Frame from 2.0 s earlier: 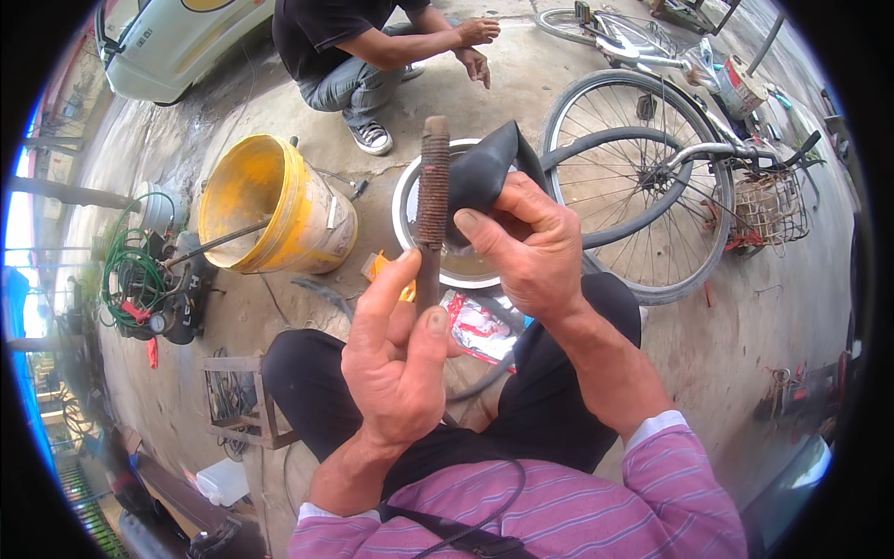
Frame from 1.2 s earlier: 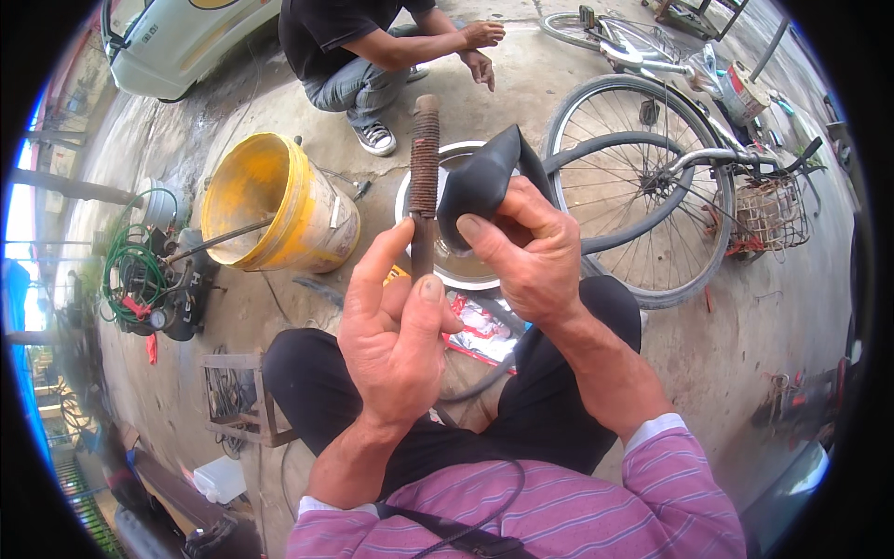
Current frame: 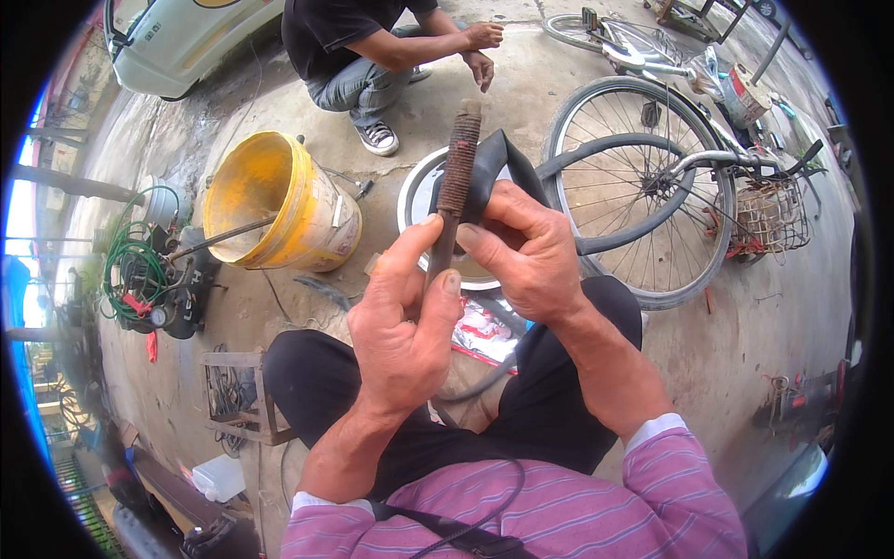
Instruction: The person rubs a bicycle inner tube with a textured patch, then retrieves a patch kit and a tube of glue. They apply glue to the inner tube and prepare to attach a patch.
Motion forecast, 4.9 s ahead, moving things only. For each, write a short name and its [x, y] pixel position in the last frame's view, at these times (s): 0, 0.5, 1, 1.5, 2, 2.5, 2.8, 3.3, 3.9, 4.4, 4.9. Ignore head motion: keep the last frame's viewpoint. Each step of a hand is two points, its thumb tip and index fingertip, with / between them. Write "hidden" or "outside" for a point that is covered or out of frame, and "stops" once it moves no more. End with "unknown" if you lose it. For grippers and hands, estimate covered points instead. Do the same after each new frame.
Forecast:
rusty metal rasp: [454, 196] [454, 190] [443, 191] [466, 215] [449, 153] [422, 185] [419, 167] [450, 211] [359, 215] hidden hidden
black bicycle inner tube: [500, 161] [500, 155] [496, 159] [509, 148] [495, 156] [499, 147] [489, 149] [497, 141] [496, 141] [513, 146] [548, 152]
left hand: [436, 286]/[417, 226] [446, 299]/[422, 238] [429, 300]/[404, 238] [441, 296]/[430, 240] [438, 255]/[422, 198] [420, 284]/[402, 228] [416, 276]/[397, 217] [426, 287]/[410, 237] [368, 243]/[363, 231] [453, 323]/[450, 320] [420, 288]/[416, 291]
right hand: [463, 232]/[453, 204] [468, 223]/[457, 205] [468, 225]/[458, 200] [467, 232]/[467, 171] [462, 245]/[451, 190] [454, 237]/[449, 185] [460, 245]/[450, 191] [463, 236]/[451, 176] [468, 237]/[457, 167] [489, 225]/[486, 158] [524, 210]/[529, 150]

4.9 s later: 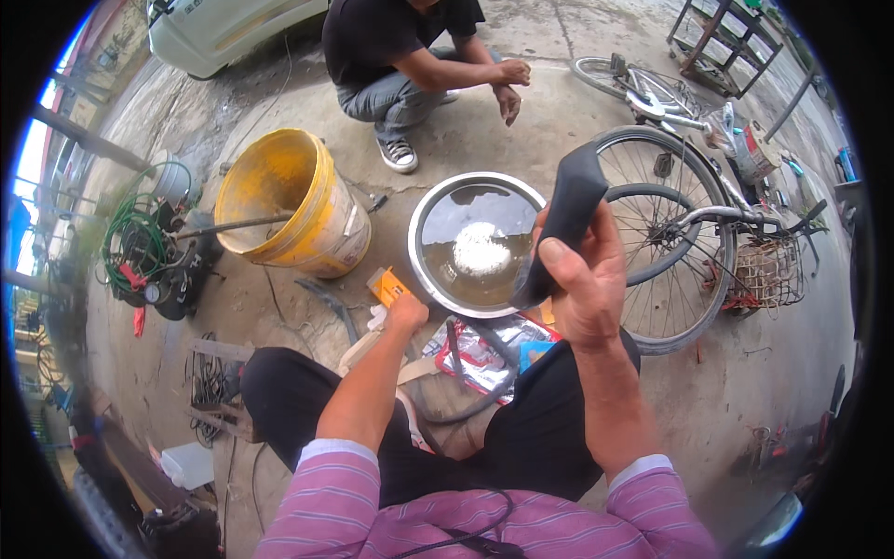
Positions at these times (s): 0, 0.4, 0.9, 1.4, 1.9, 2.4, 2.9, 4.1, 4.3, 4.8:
black bicycle inner tube: [576, 196] [563, 193] [570, 206] [544, 200] [522, 186] [498, 201] [486, 214] [470, 226] stops
orange patch kit box: [390, 289] [390, 289] [390, 298] [373, 248] [453, 276] [446, 274] [428, 278] [332, 269] [323, 267] [341, 269]
left hand: [417, 309]/[412, 311] [371, 285]/[367, 287] [406, 294]/[369, 284] [373, 272]/[360, 229] [391, 317]/[426, 249] [376, 311]/[420, 241] [358, 316]/[392, 244] [338, 298]/[336, 257] [329, 297]/[325, 254] [353, 299]/[335, 257]
right hand: [548, 248]/[557, 191] [546, 244]/[550, 185] [549, 268]/[552, 214] [505, 234]/[520, 193] [476, 253]/[494, 198] [473, 271]/[481, 210] [468, 266]/[475, 229] [457, 256]/[464, 230] stops

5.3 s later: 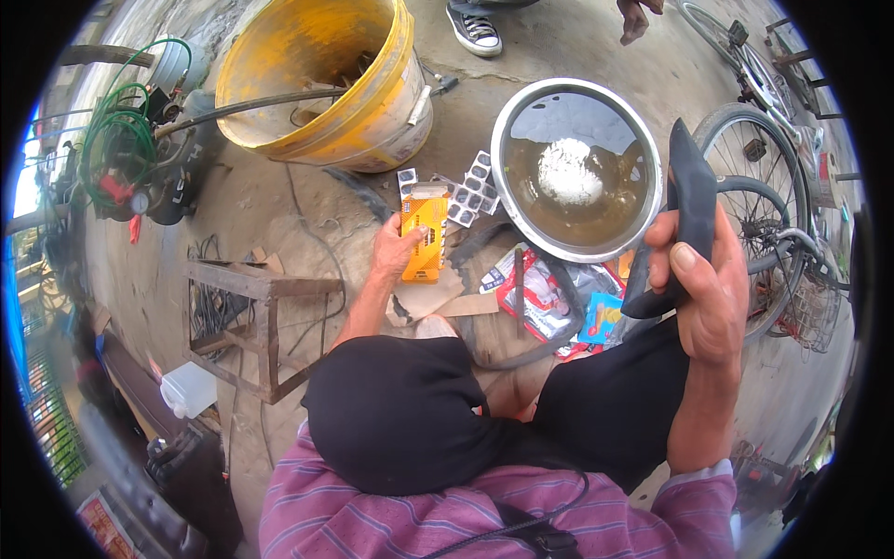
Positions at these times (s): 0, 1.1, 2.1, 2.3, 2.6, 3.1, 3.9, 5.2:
black bicycle inner tube: [693, 196] [685, 186] [689, 191] [690, 189] [692, 193] [605, 202] [628, 260] [624, 264]
orange patch kit box: [423, 235] [467, 258] stops
foil sheets of tire patches: [471, 196] [471, 196] [471, 166] [468, 169] [435, 186] [417, 201] stops
yellow plastic bucket: [324, 84] [324, 84] [324, 84] [324, 84] [324, 84] [324, 84] [324, 84] [406, 137]
left hand: [425, 230]/[420, 217] [430, 207]/[435, 198] [457, 178]/[458, 167] [453, 177]/[451, 166] [424, 205]/[412, 188] [414, 221]/[397, 200] [319, 134]/[297, 118] [406, 278]/[406, 256]
right hand: [683, 246]/[668, 194] [667, 229]/[654, 182] [673, 238]/[661, 190] [676, 239]/[663, 191] [681, 240]/[667, 189] [582, 273]/[582, 228] [545, 328]/[553, 299] [345, 129]/[360, 86]

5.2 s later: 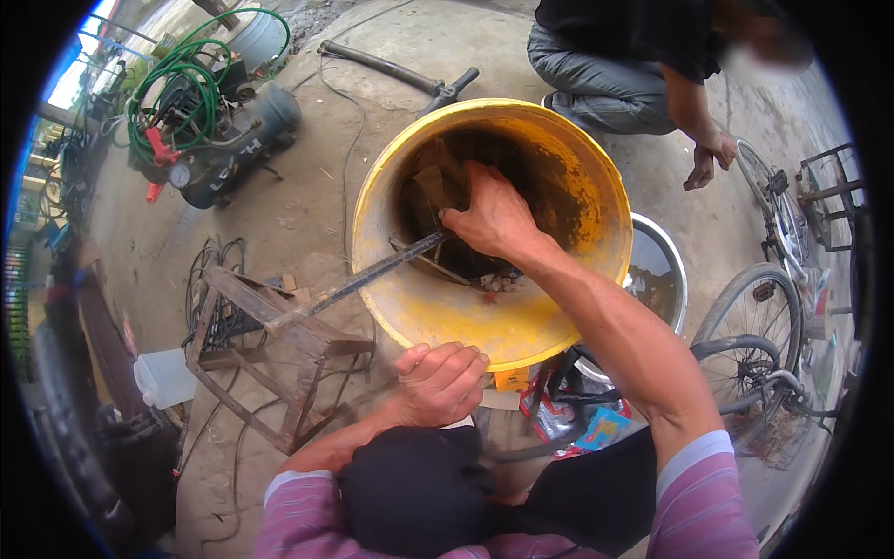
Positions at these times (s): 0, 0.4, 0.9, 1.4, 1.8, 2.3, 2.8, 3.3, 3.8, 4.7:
yellow plastic bucket: [492, 235] [513, 253] [507, 232] [499, 225] [499, 219] [445, 152] [453, 150] [453, 150] [453, 150] hidden
dirty cardboard scrap: [436, 182] [466, 229] [493, 273] [517, 237] [524, 228] [459, 150] [459, 150] [459, 150] hidden hidden
left hand: [473, 378]/[482, 360] [471, 381]/[481, 370] [474, 371]/[481, 357] [478, 363]/[486, 352] [483, 359]/[491, 347] [457, 253]/[456, 245] [358, 484]/[363, 468] outside outside outside
right hand: [450, 214]/[472, 173] [429, 219]/[443, 202] [503, 282]/[490, 270] [553, 268]/[533, 251] [571, 256]/[560, 202] [602, 291]/[602, 280] [591, 516]/[619, 515] outside outside unknown

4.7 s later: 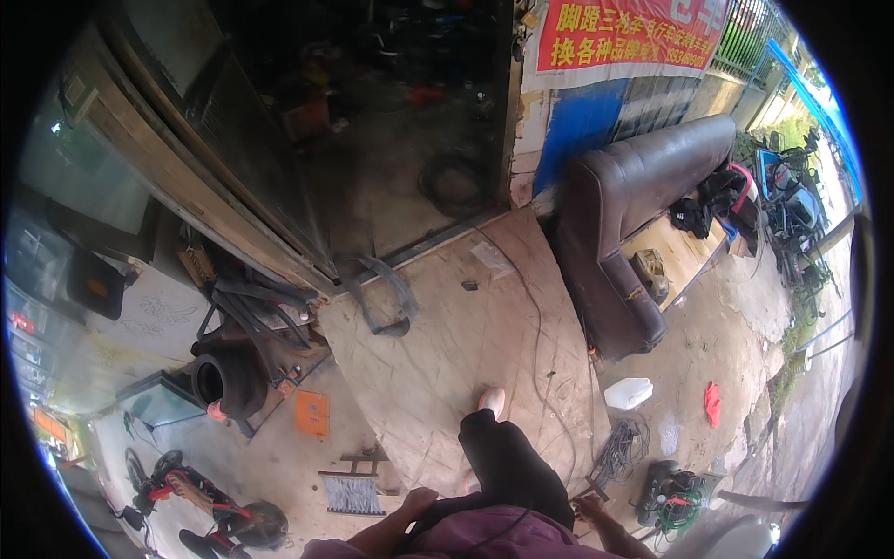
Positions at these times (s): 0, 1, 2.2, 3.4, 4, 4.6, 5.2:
left hand: [434, 501]/[430, 501] [387, 352]/[375, 359] [312, 137]/[313, 149] [330, 68]/[329, 73] [329, 49]/[328, 53] [326, 52]/[325, 56] [362, 13]/[363, 16]
right hand: [571, 500]/[573, 508] [548, 321]/[555, 328] [483, 147]/[485, 144] [439, 53]/[437, 52] [418, 36]/[417, 39] [431, 13]/[430, 16] [447, 6]/[457, 5]

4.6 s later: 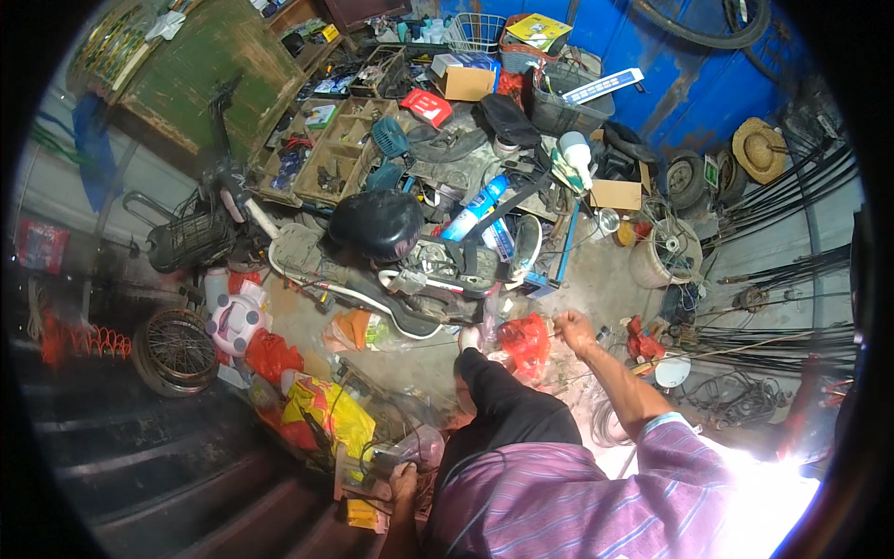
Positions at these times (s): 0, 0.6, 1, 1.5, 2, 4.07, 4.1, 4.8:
electric bike with black saddle: [370, 256] [370, 256] [363, 237] [366, 241] [368, 231] [388, 210] stops
left hand: [411, 464]/[411, 464] [385, 374]/[384, 370] [368, 233]/[367, 225] [386, 209]/[382, 196] [390, 210]/[388, 200] [404, 213]/[398, 200] stops
right hand: [555, 317]/[555, 323] [526, 237]/[539, 223] [528, 237]/[543, 225] [539, 242]/[551, 233] [529, 241]/[543, 231] [544, 115]/[539, 115] [543, 118]/[538, 119] [526, 242]/[535, 235]

